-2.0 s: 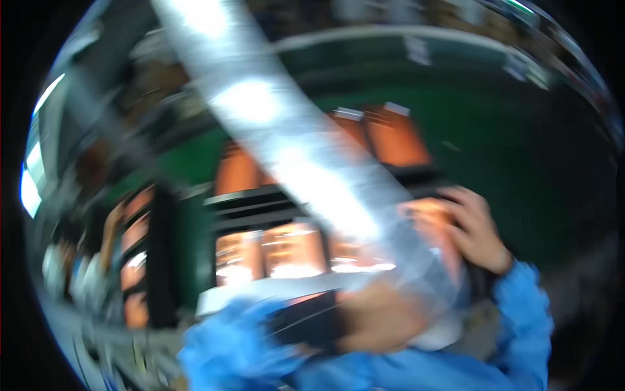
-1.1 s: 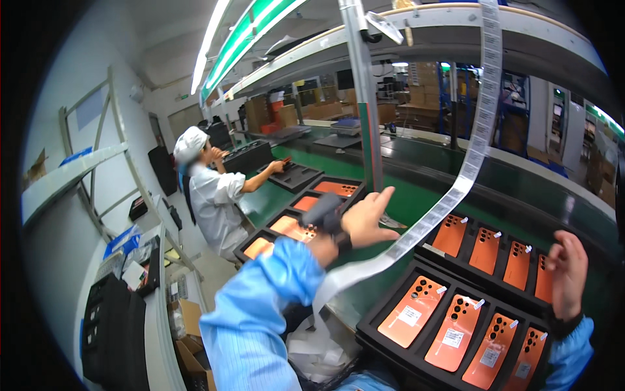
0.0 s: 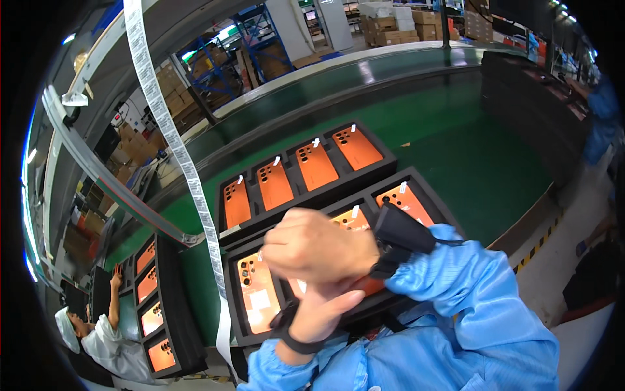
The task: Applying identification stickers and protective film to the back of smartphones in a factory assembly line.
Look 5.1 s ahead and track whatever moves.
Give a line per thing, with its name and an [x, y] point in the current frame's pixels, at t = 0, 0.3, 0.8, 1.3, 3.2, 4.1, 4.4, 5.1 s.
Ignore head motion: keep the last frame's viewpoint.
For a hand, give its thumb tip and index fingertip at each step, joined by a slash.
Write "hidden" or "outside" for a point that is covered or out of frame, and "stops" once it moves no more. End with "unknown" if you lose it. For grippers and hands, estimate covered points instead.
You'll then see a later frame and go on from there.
long white strip of labels: [193, 186] [193, 186] [193, 186] [193, 186] [141, 273] [161, 260] [162, 270] [158, 251]
black foam tray of four orange phones: [297, 177] [297, 177] [305, 178] [312, 213] [277, 281] stops
small printed identification sticker: hidden hidden hidden hidden [208, 326] [209, 310] [216, 306] [214, 303]
clear protective film with pull tab: [236, 203] [236, 203] [240, 203] [213, 245] [230, 265] stops
clear protective film with pull tab: [274, 185] [274, 185] [283, 185] [274, 224] [256, 255] stops
clear protective film with pull tab: [316, 165] [316, 165] [324, 166] [328, 193] [311, 232] stops
clear protective film with pull tab: [357, 148] [357, 148] [364, 149] [393, 158] [409, 196] stops
left hand: [361, 296]/[337, 239] [243, 246]/[238, 229] [227, 228]/[229, 237] [202, 292]/[206, 279] [194, 313]/[215, 319] [205, 307]/[221, 303] [208, 293]/[220, 287] [206, 292]/[220, 281]
right hand: [274, 261]/[278, 254] [382, 126]/[388, 127] [386, 154]/[391, 155] [448, 163]/[436, 158] [217, 320]/[202, 307] [226, 309]/[214, 304] [230, 302]/[218, 298] [231, 308]/[213, 304]

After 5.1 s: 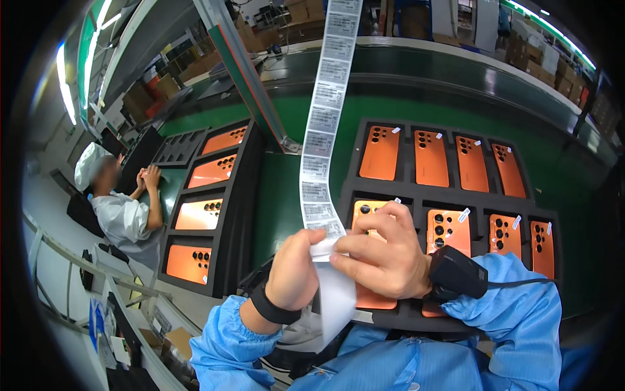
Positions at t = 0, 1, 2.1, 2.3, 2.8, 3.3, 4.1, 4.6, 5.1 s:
long white strip of labels: [318, 152] [426, 142] [514, 270] [505, 275] [489, 269] [494, 272] [482, 260] [512, 213] [375, 120]
small printed identification sticker: [325, 248] [443, 203] [382, 249] [378, 259] [372, 261] [373, 262] [371, 261] [385, 258] [385, 258]
clear protective film with pull tab: [373, 213] [374, 253] [361, 305] [370, 310] [366, 312] [364, 312] [361, 308] [388, 260] [381, 253]
left hand: [316, 227]/[340, 222] [384, 203]/[392, 202] [364, 377]/[364, 361] [385, 381]/[378, 368] [371, 382]/[367, 372] [371, 382]/[365, 373] [366, 379]/[361, 370] [368, 249]/[373, 233] [350, 216]/[371, 210]
right hand: [350, 267]/[335, 256] [464, 207]/[463, 196] [395, 242]/[393, 240] [388, 256]/[392, 254] [382, 258]/[389, 256] [384, 258]/[390, 256] [380, 269]/[386, 251] [397, 203]/[401, 177] [404, 220]/[400, 189]

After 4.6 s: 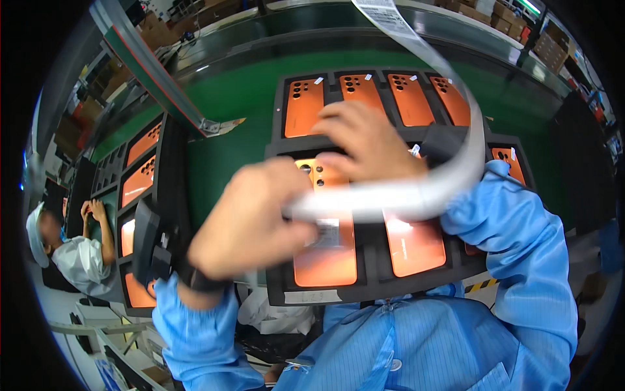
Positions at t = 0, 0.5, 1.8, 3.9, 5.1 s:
long white strip of labels: [471, 147] [271, 76] [160, 125] [406, 30] [559, 214]
small printed identification sticker: hidden [261, 174] [257, 248] hidden [401, 230]
clear protective film with pull tab: [322, 239] [312, 229] stops
clear protective film with pull tab: [414, 235] [414, 235] hidden [415, 195] [408, 287]
left hand: [302, 227]/[303, 207] [267, 196]/[292, 182] [232, 236]/[254, 196] [409, 136]/[404, 132] [445, 356]/[437, 351]
right hand: [327, 164]/[323, 133] [330, 185]/[313, 147] [287, 255]/[258, 251] unknown

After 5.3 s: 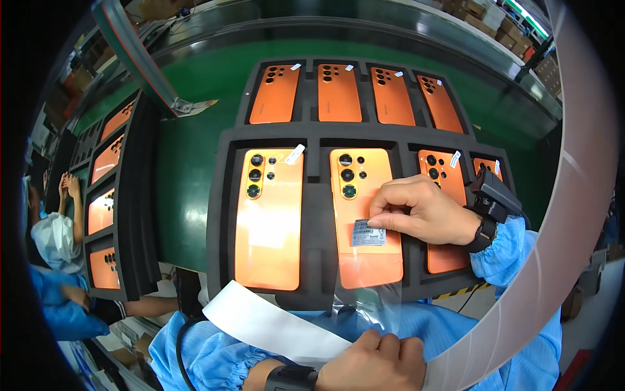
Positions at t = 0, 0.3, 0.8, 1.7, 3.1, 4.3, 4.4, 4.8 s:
long white strip of labels: [557, 244] [558, 243] [555, 243] [530, 216] [332, 6] [419, 41] [420, 43] [410, 50]
small printed identification sticker: hidden hidden hidden hidden [374, 206] [517, 164] [515, 164] [508, 171]
clear protective film with pull tab: [368, 296] [368, 298] [369, 297] [368, 296] [394, 207] stops
clear protective film with pull tab: [444, 210] [444, 210] [444, 210] [444, 210] [444, 210] [424, 222] stops
left hand: [394, 376]/[385, 371] [394, 376]/[388, 369] [395, 375]/[388, 368] [396, 374]/[389, 366] [362, 160]/[398, 152] [430, 163]/[434, 158] stops
right hand: [378, 223]/[382, 218] [384, 221]/[387, 216] [384, 219]/[387, 215] [379, 236]/[377, 205] [414, 216]/[414, 188] [524, 169]/[533, 161] [522, 168]/[532, 161] [514, 171]/[524, 166]

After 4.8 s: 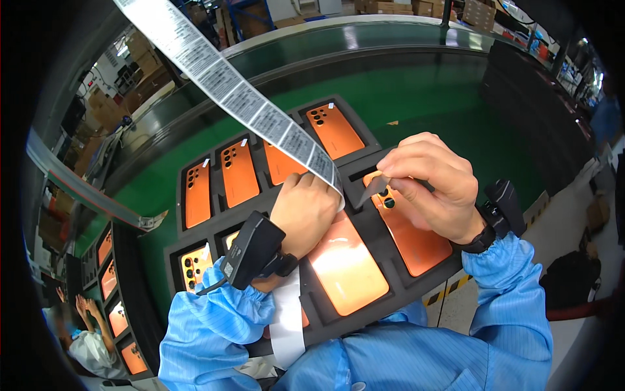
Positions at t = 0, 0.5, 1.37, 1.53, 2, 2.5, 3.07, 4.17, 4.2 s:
long white strip of labels: [259, 115] [269, 123] [312, 301] [303, 307] [296, 311] [297, 312] [84, 271] [227, 51] [223, 58]
small printed identification sticker: [374, 189] [379, 170] [347, 266] [347, 268] [347, 266] [347, 265] [348, 266] stops
clear protective film with pull tab: [345, 262] [343, 265] [348, 335] [350, 335] [351, 334] [351, 334] [354, 331] [349, 262] [349, 262]
left hand: [326, 201]/[326, 196] [319, 203]/[332, 186] [344, 389]/[353, 384] outside/[352, 386] [343, 390]/[355, 384] [343, 388]/[353, 382] [348, 384]/[360, 379] [341, 171]/[343, 168] [338, 170]/[344, 168]
right hand: [388, 181]/[391, 172] [401, 167]/[397, 153] [349, 258]/[355, 255] [350, 260]/[356, 256] [347, 260]/[352, 255] [347, 260]/[352, 255] [355, 268]/[352, 244] [390, 123]/[390, 123] [386, 136]/[385, 135]

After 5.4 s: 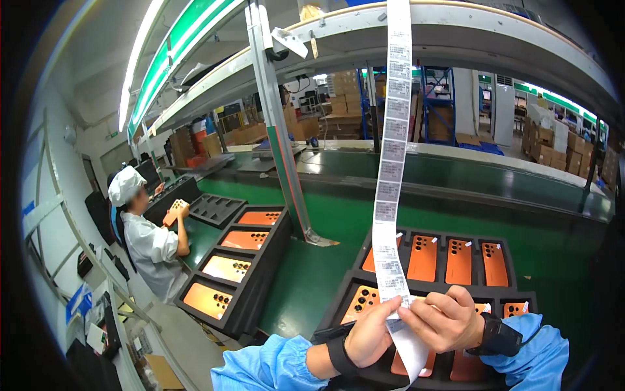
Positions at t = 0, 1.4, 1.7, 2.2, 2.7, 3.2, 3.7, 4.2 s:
long white strip of labels: [388, 195] [309, 253] [423, 196] stops
small printed identification sticker: [397, 321] hidden [549, 310] [552, 312] [548, 306] [551, 314] [515, 345] [509, 353]
clear protective film with pull tab: [519, 331] [519, 331] [519, 331] [519, 331] [512, 348] [514, 346] [495, 386] outside
left hand: [394, 297]/[410, 292] [276, 320]/[283, 322] [313, 294]/[306, 262] [512, 313]/[523, 307] [519, 311]/[522, 302] [517, 312]/[521, 306] outside outside

